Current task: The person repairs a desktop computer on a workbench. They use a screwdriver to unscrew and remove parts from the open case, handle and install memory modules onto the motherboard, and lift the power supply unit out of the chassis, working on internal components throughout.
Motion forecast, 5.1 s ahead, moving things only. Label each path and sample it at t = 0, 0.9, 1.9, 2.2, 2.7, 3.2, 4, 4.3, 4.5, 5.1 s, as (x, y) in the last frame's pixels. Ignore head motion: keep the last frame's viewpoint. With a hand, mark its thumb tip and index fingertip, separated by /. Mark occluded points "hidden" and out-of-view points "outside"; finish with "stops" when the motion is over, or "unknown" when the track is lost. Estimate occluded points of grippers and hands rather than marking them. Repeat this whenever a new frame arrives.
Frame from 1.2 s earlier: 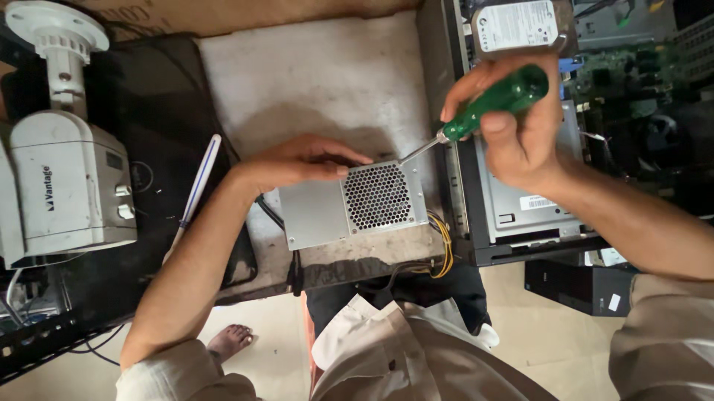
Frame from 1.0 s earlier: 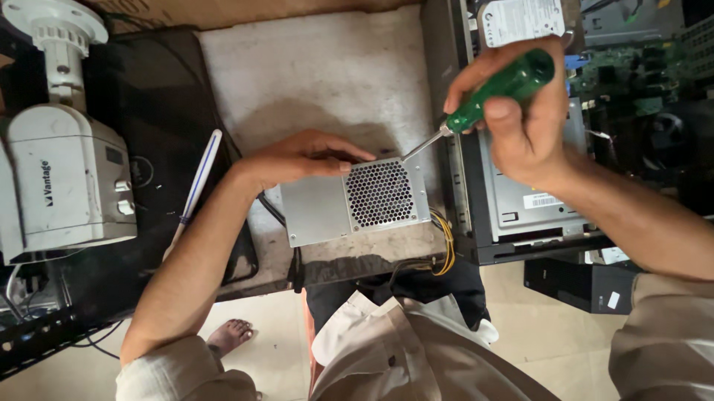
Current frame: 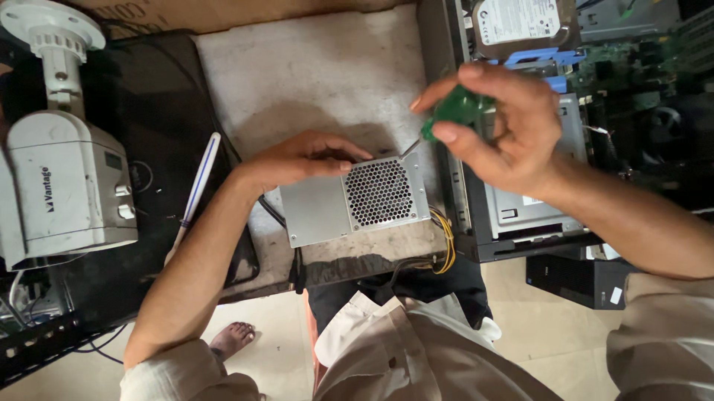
green-handled screwdriver: (446, 120) (446, 121) (455, 113) (458, 96) (452, 99) (504, 69) (448, 121) (448, 117) (478, 74) (521, 105)
left hand: (349, 173)/(369, 161) (349, 172)/(368, 161) (351, 173)/(371, 160) (350, 172)/(370, 160) (350, 171)/(368, 159) (348, 172)/(364, 160) (343, 170)/(357, 156) (342, 164)/(357, 149) (341, 164)/(354, 144) (348, 169)/(345, 152)
right hand: (444, 129)/(464, 70) (492, 98)/(442, 123) (509, 74)/(454, 105) (528, 32)/(459, 90) (510, 47)/(452, 93) (550, 81)/(485, 102) (436, 137)/(463, 108) (439, 128)/(462, 100) (472, 90)/(497, 66) (495, 78)/(517, 23)

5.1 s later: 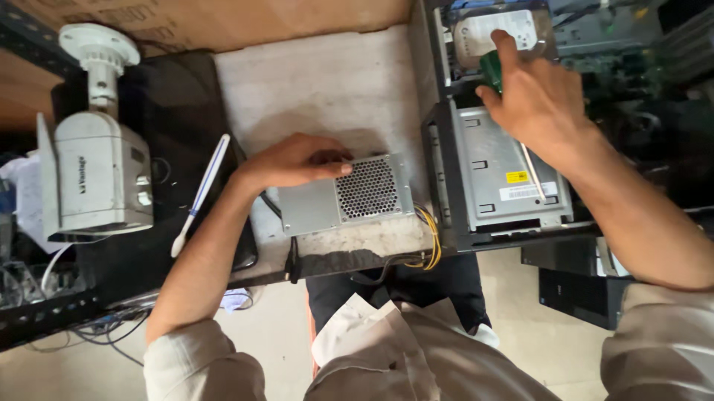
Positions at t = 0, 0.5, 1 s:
right hand: (484, 91)/(503, 41) (473, 91)/(492, 48) (464, 97)/(473, 58)

